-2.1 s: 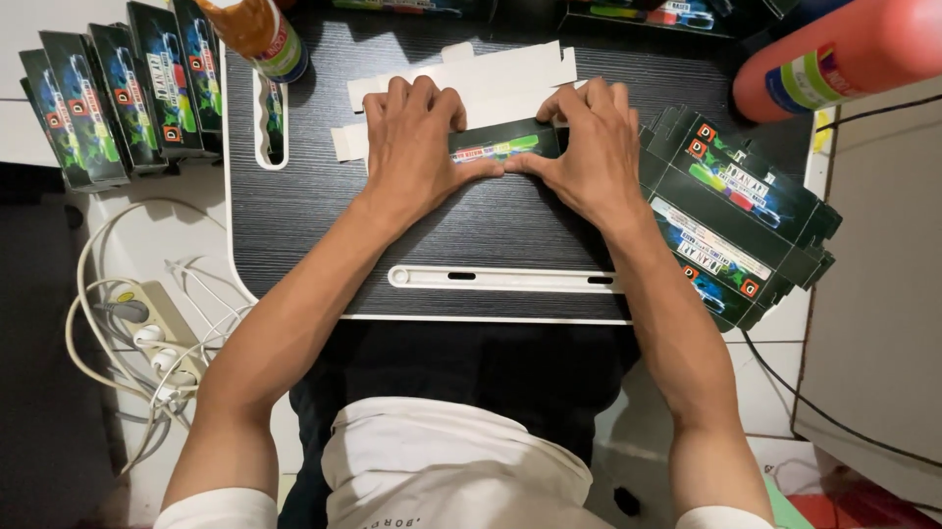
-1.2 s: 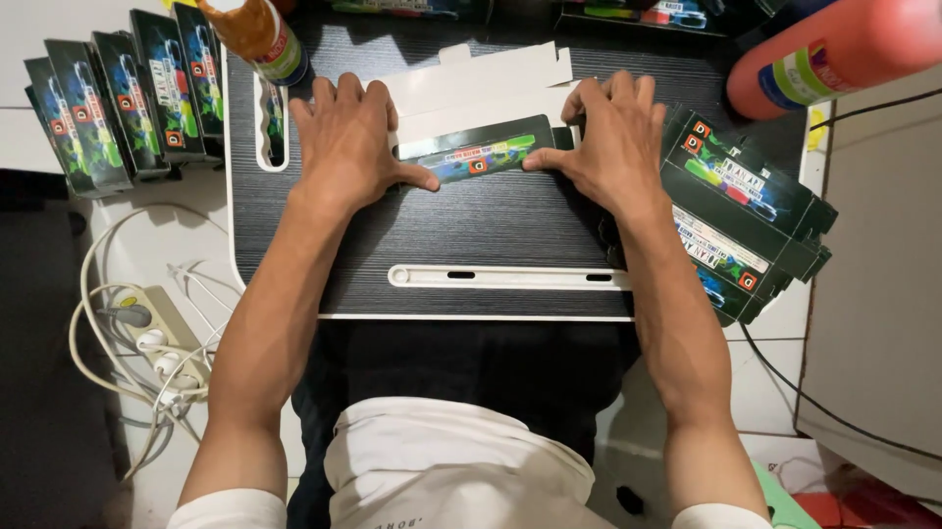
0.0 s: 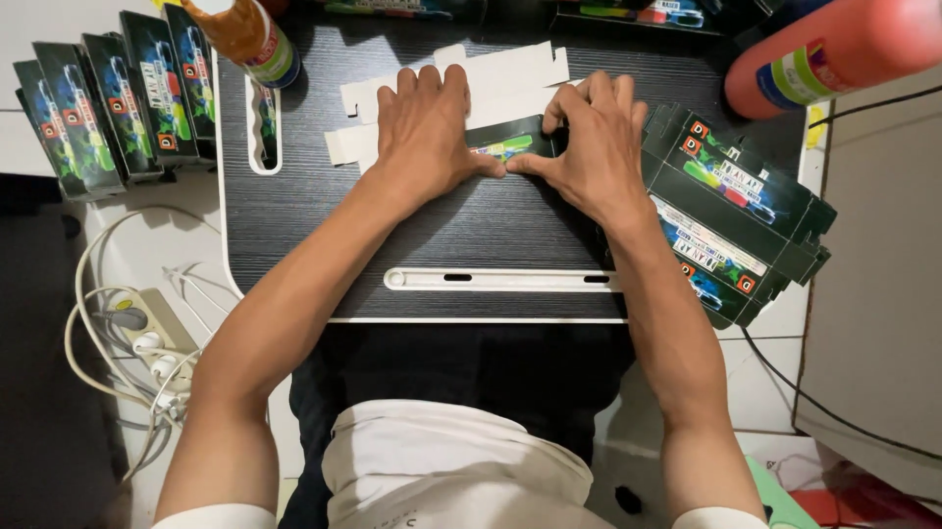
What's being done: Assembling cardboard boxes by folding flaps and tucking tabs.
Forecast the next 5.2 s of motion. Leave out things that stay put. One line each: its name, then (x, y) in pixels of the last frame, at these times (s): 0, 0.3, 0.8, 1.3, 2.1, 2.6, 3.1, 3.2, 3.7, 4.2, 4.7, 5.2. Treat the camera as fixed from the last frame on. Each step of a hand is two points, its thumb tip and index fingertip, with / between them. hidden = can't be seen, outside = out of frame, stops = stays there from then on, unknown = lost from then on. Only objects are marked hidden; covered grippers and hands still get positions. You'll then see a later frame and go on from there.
left hand: (499, 173)/(456, 102) (478, 180)/(424, 124) (427, 194)/(370, 152) (407, 199)/(365, 155) (457, 194)/(441, 152) (451, 171)/(443, 122) (431, 142)/(410, 88) (433, 141)/(411, 85) (484, 151)/(447, 102) (484, 158)/(445, 99) (481, 163)/(445, 98) (487, 158)/(441, 98)
right hand: (510, 166)/(555, 135) (509, 168)/(558, 139) (517, 168)/(563, 135) (535, 169)/(581, 133) (542, 167)/(565, 139) (547, 122)/(578, 82) (533, 114)/(549, 73) (530, 121)/(543, 85) (497, 142)/(532, 109) (494, 147)/(548, 106) (513, 150)/(557, 117) (502, 147)/(551, 122)

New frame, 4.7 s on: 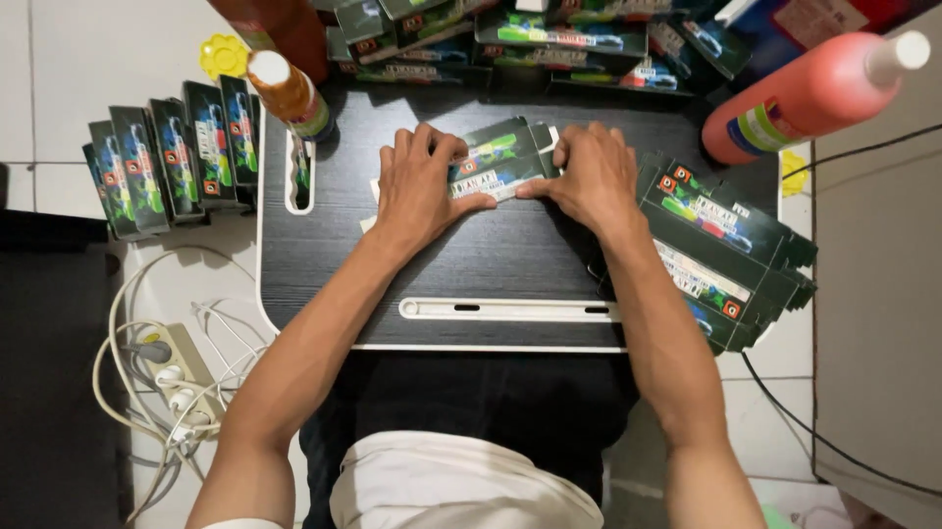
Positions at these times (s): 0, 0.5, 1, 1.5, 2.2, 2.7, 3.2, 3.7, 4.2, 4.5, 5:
dark green printed cardboard box blank with white inside: (474, 168) (474, 167) (472, 166) (470, 168) (475, 170) (476, 167) (477, 169) (473, 169) (476, 173) (481, 179) (486, 200)
left hand: (494, 209)/(463, 156) (499, 204)/(460, 155) (495, 207)/(450, 156) (445, 229)/(396, 175) (487, 208)/(442, 165) (498, 208)/(453, 170) (508, 202)/(453, 177) (454, 219)/(400, 149) (435, 237)/(410, 144) (446, 219)/(421, 171) (464, 244)/(477, 229)
right hand: (522, 197)/(560, 169) (512, 195)/(555, 173) (506, 190)/(554, 170) (522, 190)/(559, 171) (540, 189)/(564, 172) (505, 193)/(553, 168) (533, 189)/(577, 161) (531, 189)/(575, 161) (543, 189)/(581, 167) (544, 187)/(574, 145) (575, 184)/(561, 178)

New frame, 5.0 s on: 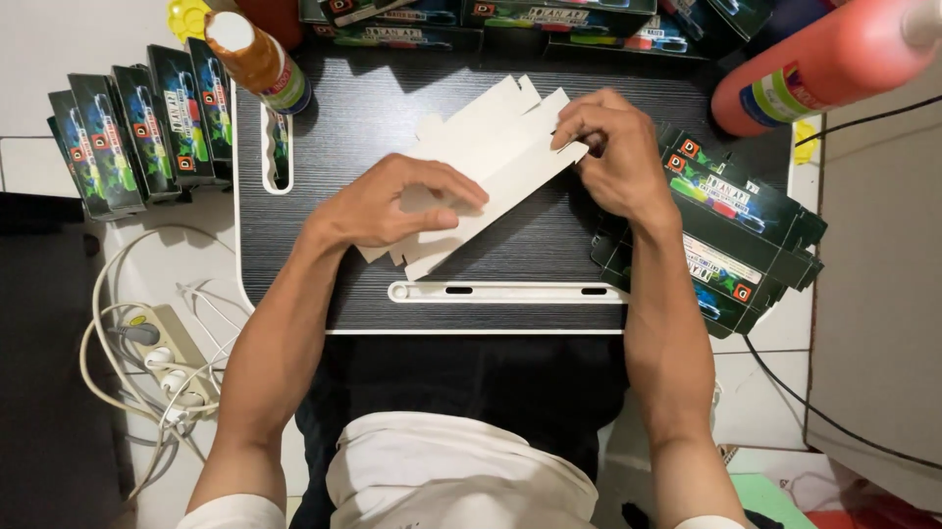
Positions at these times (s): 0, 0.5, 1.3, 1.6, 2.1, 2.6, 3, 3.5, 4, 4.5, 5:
dark green printed cardboard box blank with white inside: (478, 173) (546, 218) (449, 140) (452, 132) stops
left hand: (454, 222)/(469, 205) (445, 177)/(459, 89) (441, 203)/(437, 197) (457, 185)/(447, 171) (481, 183)/(459, 157) (460, 195)/(416, 160) (433, 203)/(388, 161) (426, 205)/(390, 156) (492, 176)/(448, 131) (499, 179)/(442, 103) (430, 199)/(368, 157)
right hand: (576, 155)/(560, 148) (569, 137)/(589, 128) (533, 163)/(543, 126) (519, 167)/(519, 151) (498, 176)/(514, 148) (499, 178)/(531, 147) (526, 174)/(561, 141) (535, 173)/(569, 141) (523, 170)/(559, 140) (521, 173)/(567, 143) (520, 171)/(566, 144)

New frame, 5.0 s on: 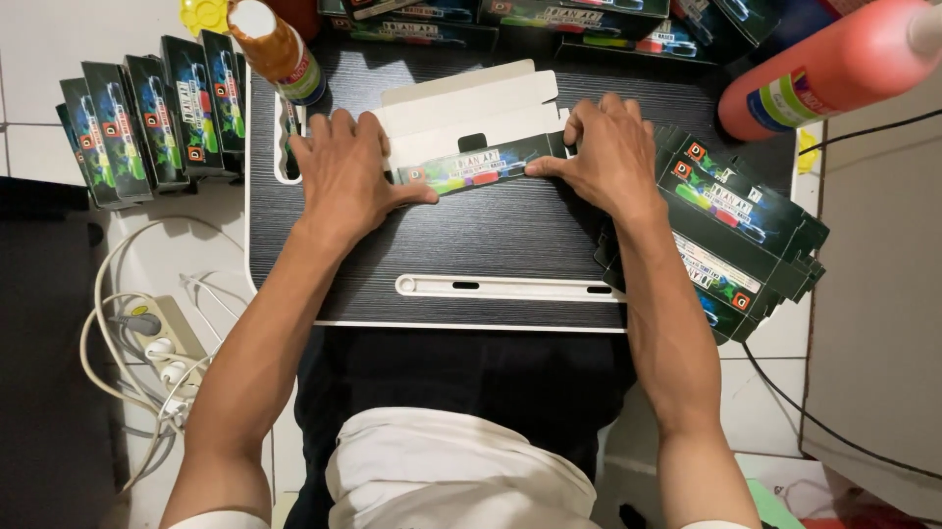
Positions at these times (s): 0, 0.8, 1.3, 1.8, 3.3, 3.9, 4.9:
left hand: (439, 200)/(380, 156) (472, 190)/(440, 145) (473, 193)/(445, 145) (471, 193)/(442, 147) (456, 158)/(461, 123) (486, 202)/(477, 167) (453, 186)/(413, 162)
right hand: (529, 176)/(575, 151) (526, 174)/(571, 147) (513, 182)/(563, 136) (546, 174)/(600, 128) (541, 137)/(556, 99) (542, 150)/(548, 153) (537, 153)/(580, 138)

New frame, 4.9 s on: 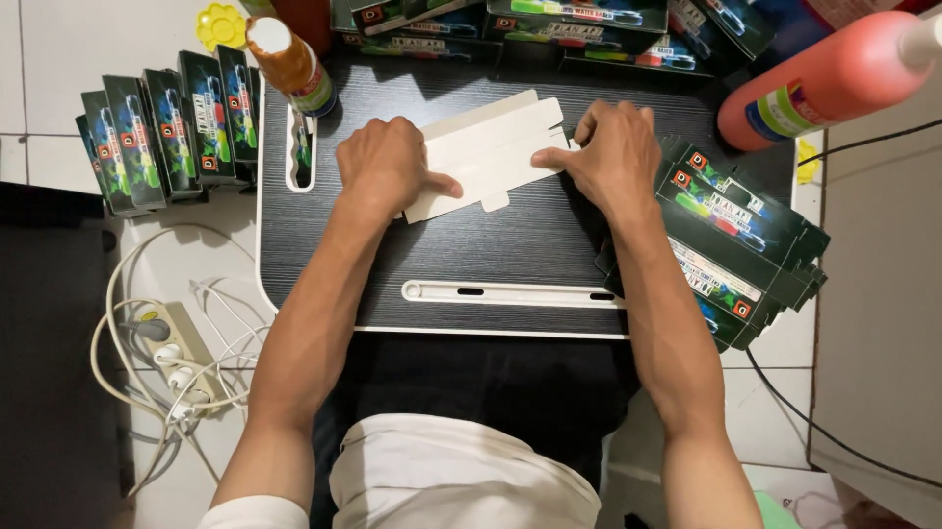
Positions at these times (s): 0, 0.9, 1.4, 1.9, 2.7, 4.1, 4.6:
dark green printed cardboard box blank with white inside: (480, 156) (485, 162) (499, 181) (499, 134) (508, 197) (497, 235) (494, 229)
left hand: (456, 195)/(417, 172) (460, 160)/(451, 129) (472, 168)/(464, 149) (440, 132)/(426, 103) (442, 203)/(452, 103) (440, 168)/(449, 128) (452, 173)/(452, 153)
right hand: (539, 163)/(581, 148) (540, 156)/(576, 132) (557, 148)/(578, 107) (587, 136)/(603, 104) (561, 186)/(563, 172) (538, 171)/(541, 123) (543, 167)/(545, 134)

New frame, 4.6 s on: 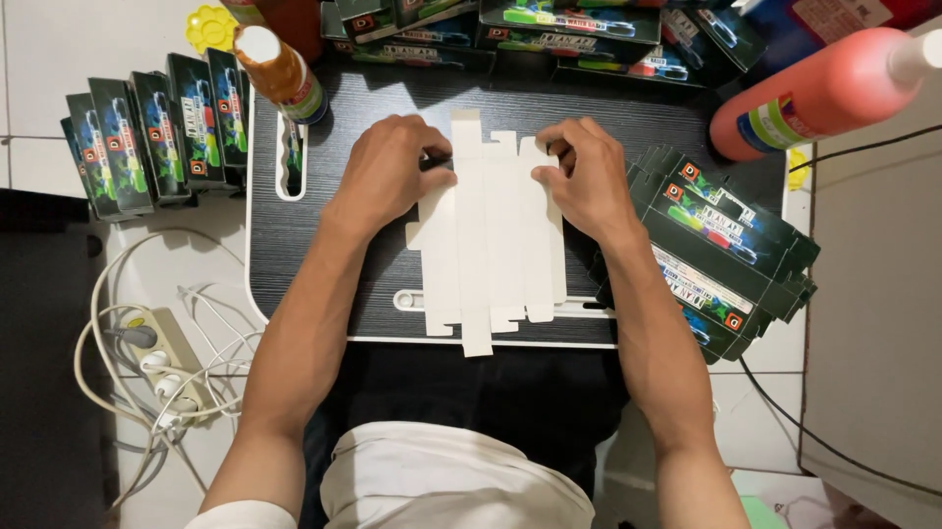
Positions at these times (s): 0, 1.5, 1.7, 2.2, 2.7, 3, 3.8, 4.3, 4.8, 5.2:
dark green printed cardboard box blank with white inside: (489, 234) (483, 234) (487, 229) (489, 229) (489, 223) (497, 225) (507, 237) (506, 241) (502, 248) (506, 252)
left hand: (446, 178)/(446, 158) (456, 149)/(446, 152) (447, 145)/(450, 140) (458, 159)/(448, 150) (462, 185)/(459, 125) (456, 143)/(461, 129) (483, 166)/(473, 159) (479, 169)/(473, 150) (481, 174)/(482, 155) (485, 178)/(482, 160)
right hand: (537, 172)/(539, 140) (535, 165)/(546, 126) (544, 158)/(551, 131) (541, 154)/(549, 133) (544, 150)/(553, 137) (530, 160)/(554, 149) (539, 160)/(540, 136) (533, 155)/(536, 136) (521, 162)/(526, 144) (522, 164)/(527, 147)

